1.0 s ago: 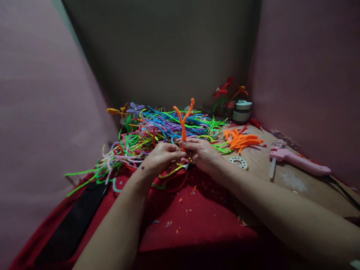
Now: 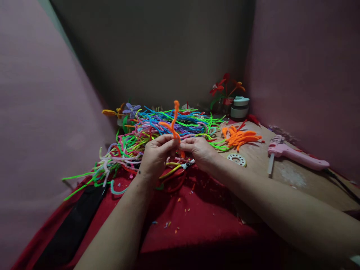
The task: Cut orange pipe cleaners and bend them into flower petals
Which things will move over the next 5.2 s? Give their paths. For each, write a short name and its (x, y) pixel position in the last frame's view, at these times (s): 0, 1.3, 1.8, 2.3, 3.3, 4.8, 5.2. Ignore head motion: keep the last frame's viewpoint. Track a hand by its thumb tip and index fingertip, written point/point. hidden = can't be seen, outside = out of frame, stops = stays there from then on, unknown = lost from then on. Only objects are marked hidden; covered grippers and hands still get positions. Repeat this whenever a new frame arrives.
orange pipe cleaner: (177, 137) (186, 128) (177, 135) (169, 143) (169, 146) (168, 154) (167, 155)
left hand: (178, 141)/(178, 141) (188, 149)/(189, 151) (178, 141)/(175, 140) (168, 136)/(172, 138) (175, 154)/(176, 153) (173, 150)/(173, 149) (174, 157)/(170, 157)
right hand: (175, 145)/(182, 150) (181, 138)/(186, 140) (174, 145)/(184, 151) (173, 155)/(179, 159) (175, 157)/(178, 160) (171, 155)/(175, 158) (171, 156)/(174, 160)

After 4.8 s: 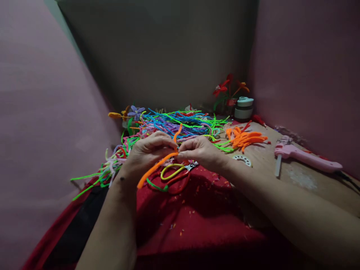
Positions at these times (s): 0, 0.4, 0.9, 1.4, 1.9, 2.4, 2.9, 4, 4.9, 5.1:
orange pipe cleaner: (172, 154) (171, 156) (176, 140) (176, 143) (176, 147) (179, 151) (178, 149) (179, 149) (176, 147) (175, 141)
left hand: (177, 151)/(177, 150) (178, 158)/(174, 158) (180, 148)/(175, 152) (176, 144)/(175, 147) (175, 147)/(172, 153) (177, 147)/(174, 152) (179, 146)/(177, 150) (180, 142)/(180, 149) (177, 138)/(174, 147) (182, 143)/(179, 147)
right hand: (176, 156)/(179, 159) (175, 157)/(178, 161) (180, 150)/(182, 157) (178, 148)/(183, 156) (181, 144)/(175, 140) (180, 149)/(178, 155) (180, 152)/(183, 159) (173, 155)/(180, 162) (174, 152)/(178, 159) (174, 150)/(180, 159)

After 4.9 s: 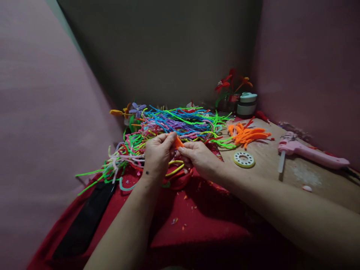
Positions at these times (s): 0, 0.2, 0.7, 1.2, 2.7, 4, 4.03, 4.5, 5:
orange pipe cleaner: (178, 143) (176, 137) (173, 139) (171, 141) (185, 142) (195, 137) (195, 137) (189, 138) (189, 139)
left hand: (178, 134)/(176, 144) (184, 139)/(181, 144) (179, 137)/(173, 144) (173, 135)/(166, 143) (189, 150)/(184, 158) (189, 147)/(193, 145) (188, 146)/(192, 146) (183, 143)/(186, 143) (186, 146)/(186, 144)
right hand: (175, 149)/(179, 156) (175, 147)/(182, 156) (173, 152)/(175, 160) (176, 154)/(170, 160) (180, 142)/(181, 145) (192, 132)/(194, 134) (191, 133)/(193, 134) (190, 144)/(190, 142) (189, 146)/(186, 143)

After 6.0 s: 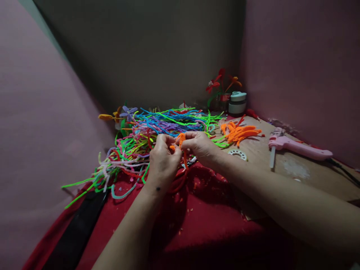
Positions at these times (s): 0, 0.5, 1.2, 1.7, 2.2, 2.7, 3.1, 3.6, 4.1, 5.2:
orange pipe cleaner: (182, 142) (179, 144) (180, 139) (181, 140) (181, 140) (183, 141) (180, 141) (179, 141) (183, 141) (172, 134)
left hand: (179, 147)/(174, 143) (179, 153)/(177, 142) (179, 147)/(173, 141) (175, 145)/(176, 147) (178, 150)/(176, 155) (180, 157)/(186, 149) (183, 148)/(173, 138) (186, 150)/(178, 144) (189, 160)/(188, 147) (175, 141)/(172, 142)
right hand: (181, 148)/(177, 144) (180, 152)/(176, 147) (178, 144)/(180, 143) (179, 141)/(182, 142) (181, 146)/(183, 148) (182, 148)/(186, 148) (180, 145)/(181, 147) (178, 144)/(180, 146) (180, 140)/(184, 142) (177, 147)/(181, 149)

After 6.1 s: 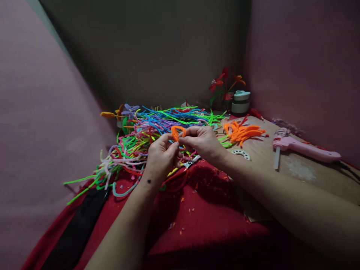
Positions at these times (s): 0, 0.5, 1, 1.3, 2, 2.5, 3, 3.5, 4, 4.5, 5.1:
orange pipe cleaner: (177, 133) (176, 132) (185, 139) (185, 140) (185, 138) (177, 137) (176, 140) (175, 147) (174, 146) (174, 144) (170, 138)
left hand: (183, 143)/(182, 141) (184, 141)/(181, 139) (188, 147)/(186, 149) (185, 148)/(183, 151) (185, 144)/(182, 145) (176, 139)/(173, 143) (178, 143)/(172, 148) (176, 141)/(175, 147) (174, 140)/(174, 145) (175, 137)/(173, 143) (177, 140)/(175, 145)
right hand: (179, 140)/(180, 141) (180, 135)/(183, 144) (183, 131)/(184, 137) (185, 128)/(186, 136) (183, 131)/(185, 138) (175, 142)/(177, 147) (174, 147)/(182, 155) (174, 154)/(178, 160) (176, 151)/(181, 158) (178, 149)/(180, 156) (177, 145)/(177, 154)

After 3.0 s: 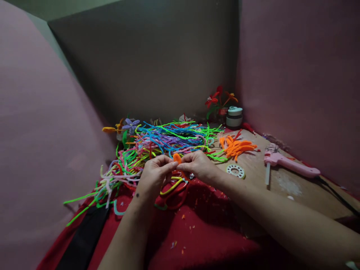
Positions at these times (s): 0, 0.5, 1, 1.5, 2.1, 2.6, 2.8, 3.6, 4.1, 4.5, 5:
orange pipe cleaner: (177, 159) (176, 166) (175, 165) (175, 163) (172, 157) (173, 157) (174, 158) (171, 159) (175, 163) (176, 165) (175, 170)
right hand: (176, 166)/(183, 174) (176, 172)/(180, 178) (178, 170)/(182, 176) (179, 167)/(181, 174) (179, 163)/(179, 172) (182, 163)/(181, 169) (182, 164)/(180, 167) (181, 167)/(178, 170) (178, 172)/(177, 178) (174, 172)/(180, 179) (173, 176)/(182, 183)

